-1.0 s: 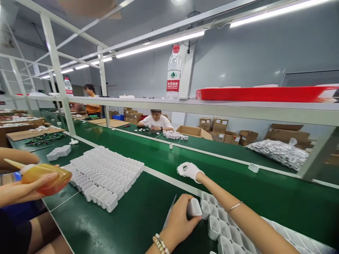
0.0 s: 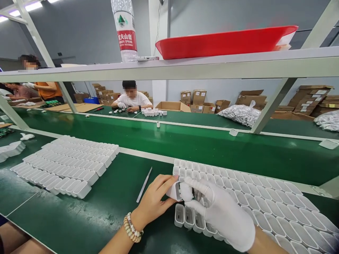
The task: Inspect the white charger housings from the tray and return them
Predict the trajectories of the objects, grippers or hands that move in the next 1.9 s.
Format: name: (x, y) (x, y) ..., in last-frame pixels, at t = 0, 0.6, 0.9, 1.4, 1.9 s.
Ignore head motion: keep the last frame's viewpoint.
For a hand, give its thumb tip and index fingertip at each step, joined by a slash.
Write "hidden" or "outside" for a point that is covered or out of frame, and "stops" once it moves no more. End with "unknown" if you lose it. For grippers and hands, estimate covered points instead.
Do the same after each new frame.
white charger housing: (174, 192) (174, 192) (175, 194) (179, 202) (179, 203)
white plug cap with circuit board: (185, 191) (184, 191) (184, 193) (190, 205) (195, 207)
left hand: (178, 196)/(180, 178) (178, 197)/(181, 181) (177, 198)/(183, 184) (191, 217)/(188, 191) (193, 228)/(189, 195)
right hand: (187, 202)/(184, 204) (186, 199)/(188, 206) (189, 202)/(185, 205) (182, 204)/(172, 178) (179, 202)/(169, 180)

